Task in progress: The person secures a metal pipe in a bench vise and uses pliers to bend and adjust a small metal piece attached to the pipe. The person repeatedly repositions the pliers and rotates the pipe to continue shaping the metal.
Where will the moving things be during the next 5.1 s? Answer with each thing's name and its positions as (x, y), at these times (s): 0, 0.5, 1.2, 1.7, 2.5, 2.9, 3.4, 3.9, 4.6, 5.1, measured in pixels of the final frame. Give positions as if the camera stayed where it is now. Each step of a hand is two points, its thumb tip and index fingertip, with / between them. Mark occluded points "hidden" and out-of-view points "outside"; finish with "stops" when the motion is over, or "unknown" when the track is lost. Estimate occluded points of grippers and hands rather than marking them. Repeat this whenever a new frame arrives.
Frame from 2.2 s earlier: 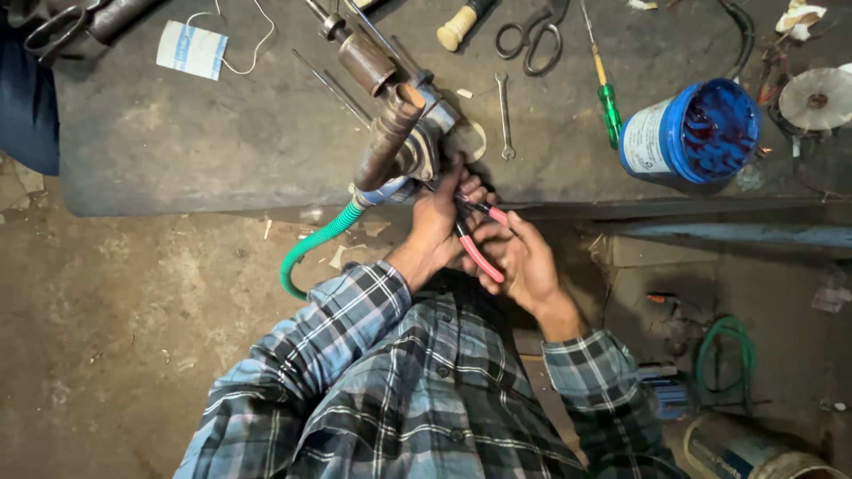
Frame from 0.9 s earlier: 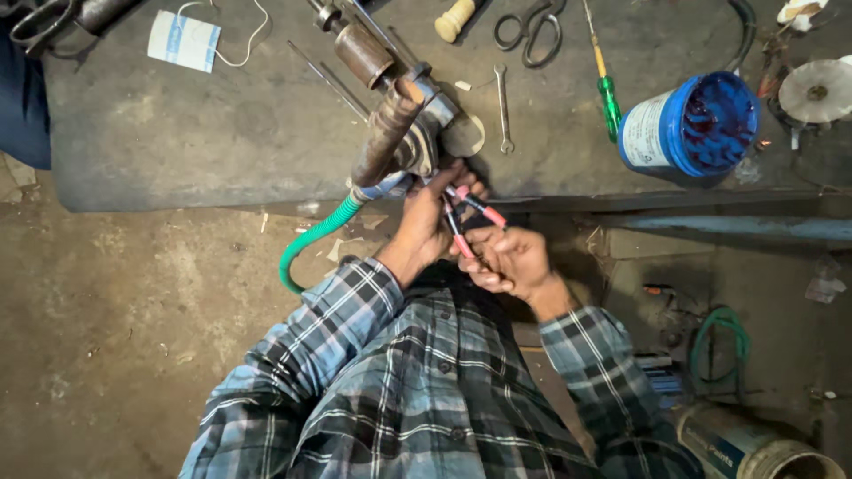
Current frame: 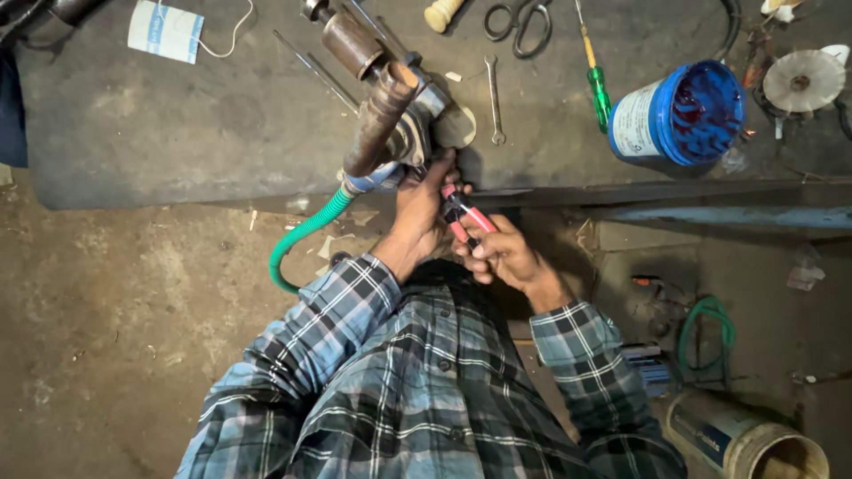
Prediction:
red-handled pliers: (457, 208) (469, 206) (491, 177) (489, 174) (474, 168) (482, 175) (483, 173) (492, 197) (485, 159) (481, 159)
pump assembly with rusty bent pipe and green hose: (395, 128) (397, 128) (344, 116) stops
left hand: (452, 154)/(447, 166) (468, 180)/(472, 171) (490, 152)/(489, 132) (486, 146)/(481, 135) (472, 123)/(477, 134) (488, 132)/(498, 140) (488, 118)/(500, 138) (504, 164)/(500, 147) (293, 143)/(298, 146) (348, 159)/(373, 129)
right hand: (484, 250)/(462, 236) (496, 260)/(478, 239) (518, 229)/(498, 203) (522, 215)/(494, 198) (508, 196)/(487, 193) (491, 237)/(515, 169) (533, 218)/(477, 208) (483, 244)/(486, 232) (508, 199)/(508, 133) (503, 196)/(503, 130)

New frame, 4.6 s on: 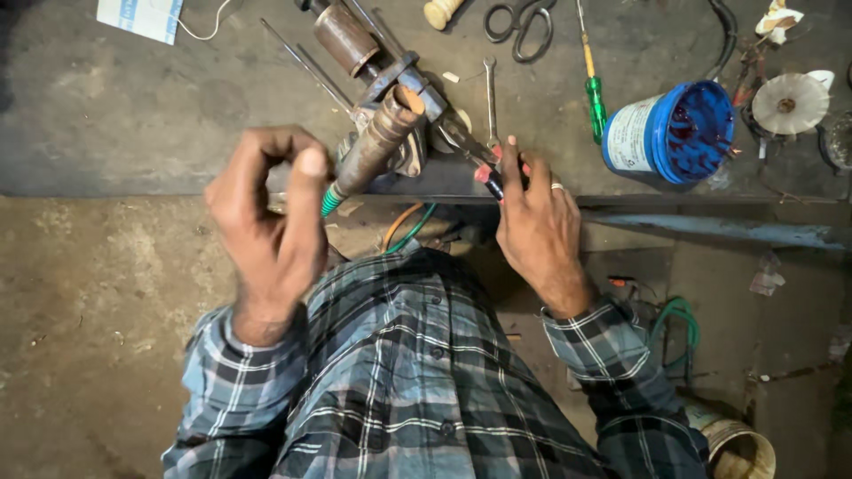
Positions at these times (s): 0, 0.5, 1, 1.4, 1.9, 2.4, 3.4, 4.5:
red-handled pliers: (487, 162) (485, 163) (477, 177) (489, 167) (484, 163) (480, 170) (493, 169) (464, 170)
pump assembly with rusty bent pipe and green hose: (386, 136) (385, 131) (389, 127) (394, 132) (393, 133) (388, 126) (365, 126) (331, 110)
left hand: (316, 144)/(318, 147) (377, 166)/(396, 135) (371, 158)/(394, 139) (371, 157)/(384, 154) (371, 157)/(381, 154) (368, 160)/(382, 152) (231, 82)/(281, 76) (257, 74)/(298, 93)
right hand: (507, 203)/(512, 139) (502, 199)/(508, 137) (490, 191)/(468, 186) (493, 198)/(498, 153) (508, 198)/(511, 136) (478, 194)/(476, 161) (504, 204)/(512, 146) (486, 183)/(458, 179)

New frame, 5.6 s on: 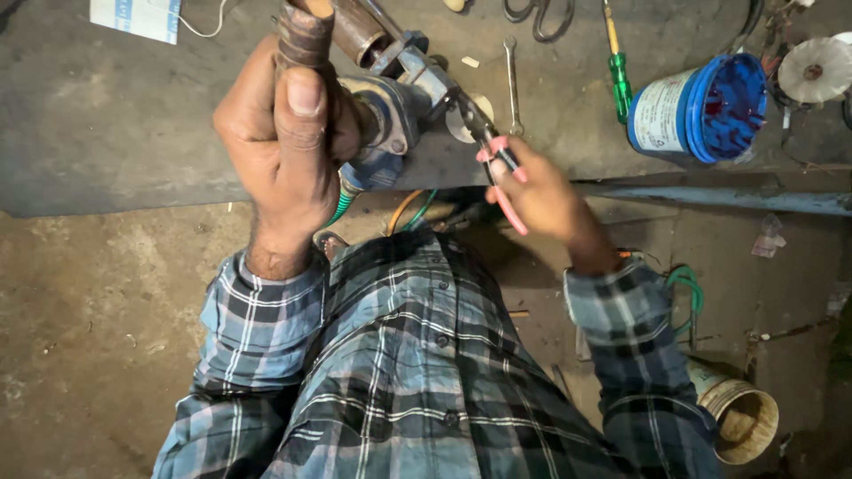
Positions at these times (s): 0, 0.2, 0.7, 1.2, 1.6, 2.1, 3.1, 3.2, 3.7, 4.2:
red-handled pliers: (493, 146) (505, 136) (547, 84) (547, 84) (547, 84) (547, 84) (547, 84) (547, 84) (573, 96) (513, 148)
left hand: (302, 82)/(336, 88) (301, 80)/(335, 80) (297, 85)/(334, 77) (288, 90)/(324, 94) (287, 89)/(325, 76) (285, 91)/(322, 85) (281, 86)/(319, 98) (286, 91)/(324, 80) (296, 86)/(332, 93) (307, 85)/(338, 77)
right hand: (497, 166)/(489, 150) (511, 154)/(503, 135) (456, 125)/(466, 113) (458, 113)/(460, 119) (455, 114)/(459, 116) (452, 114)/(456, 112) (457, 118)/(454, 125) (485, 115)/(494, 110) (581, 94)/(584, 79) (525, 162)/(528, 112)

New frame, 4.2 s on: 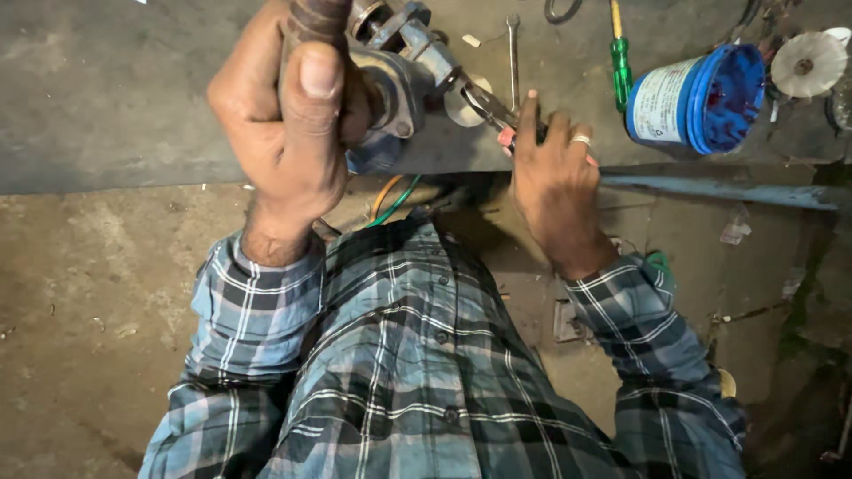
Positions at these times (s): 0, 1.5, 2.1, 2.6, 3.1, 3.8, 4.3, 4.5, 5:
red-handled pliers: (514, 133) (501, 146) (487, 145) (487, 155) (472, 166) (435, 183) (383, 166) (364, 168) (378, 164)
pump assembly with rusty bent pipe and green hose: (386, 96) (358, 108) (356, 121) (338, 143) (308, 166) (153, 204) outside outside (12, 175)
left hand: (318, 60)/(345, 51) (343, 64)/(358, 62) (336, 81)/(345, 97) (323, 110)/(334, 130) (272, 126)/(288, 139) outside/(120, 162) outside outside outside
right hand: (525, 147)/(532, 96) (511, 152)/(546, 112) (500, 161)/(534, 126) (505, 172)/(533, 141) (492, 187)/(522, 153) (450, 210)/(465, 175) (384, 193)/(401, 162) (402, 198)/(397, 147) (409, 205)/(410, 149)

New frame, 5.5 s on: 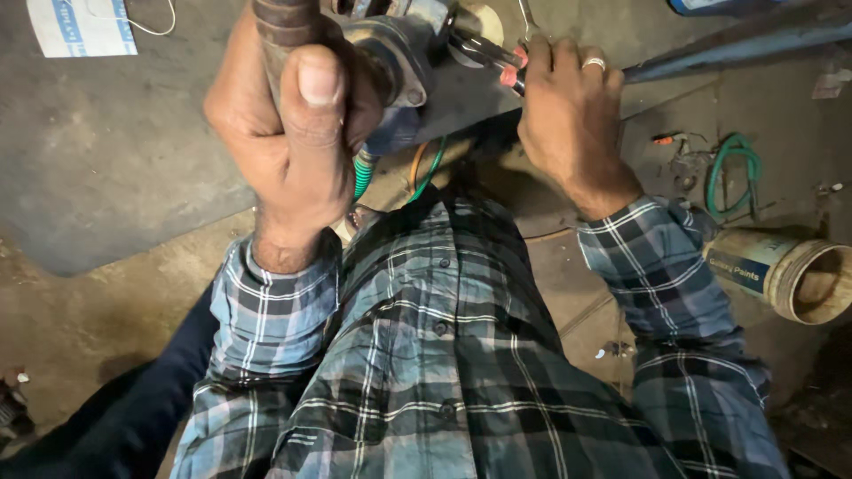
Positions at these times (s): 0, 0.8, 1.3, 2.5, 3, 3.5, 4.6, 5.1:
red-handled pliers: (514, 68) (519, 67) (537, 43) (516, 72) (536, 53) (520, 54) (517, 65) (510, 83)
left hand: (314, 67)/(344, 53) (308, 73)/(330, 3) (296, 82)/(329, 52) (297, 90)/outside (282, 87)/(311, 55) (292, 95)/(322, 75) (308, 121)/(323, 111) (290, 136)/(313, 87)
right hand: (540, 91)/(542, 39) (516, 64)/(501, 107) (572, 68)/(562, 8) (520, 77)/(509, 99) (562, 73)/(553, 34) (533, 64)/(547, 14) (534, 91)/(534, 55) (507, 88)/(496, 103)

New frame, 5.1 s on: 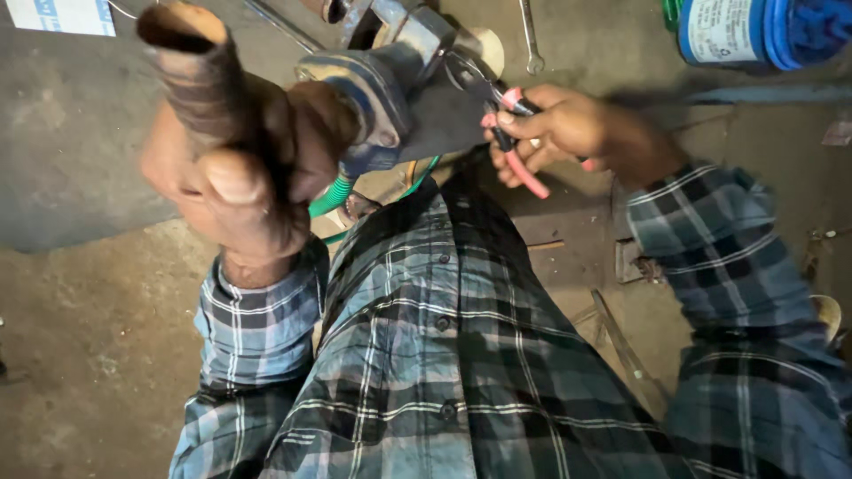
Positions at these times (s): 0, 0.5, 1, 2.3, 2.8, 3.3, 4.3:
red-handled pliers: (503, 112) (542, 103) (576, 9) outside stops
pump assembly with rusty bent pipe and green hose: (359, 101) (358, 103) (364, 113) (430, 87) stops
left hand: (211, 192)/(267, 119) (242, 139)/(266, 108) (424, 136)/(374, 171) unknown
right hand: (499, 116)/(488, 128) (532, 134)/(532, 112) (576, 41)/outside (565, 115)/(572, 84) (522, 157)/(529, 126) (512, 193)/(515, 175) (588, 320)/(557, 209)

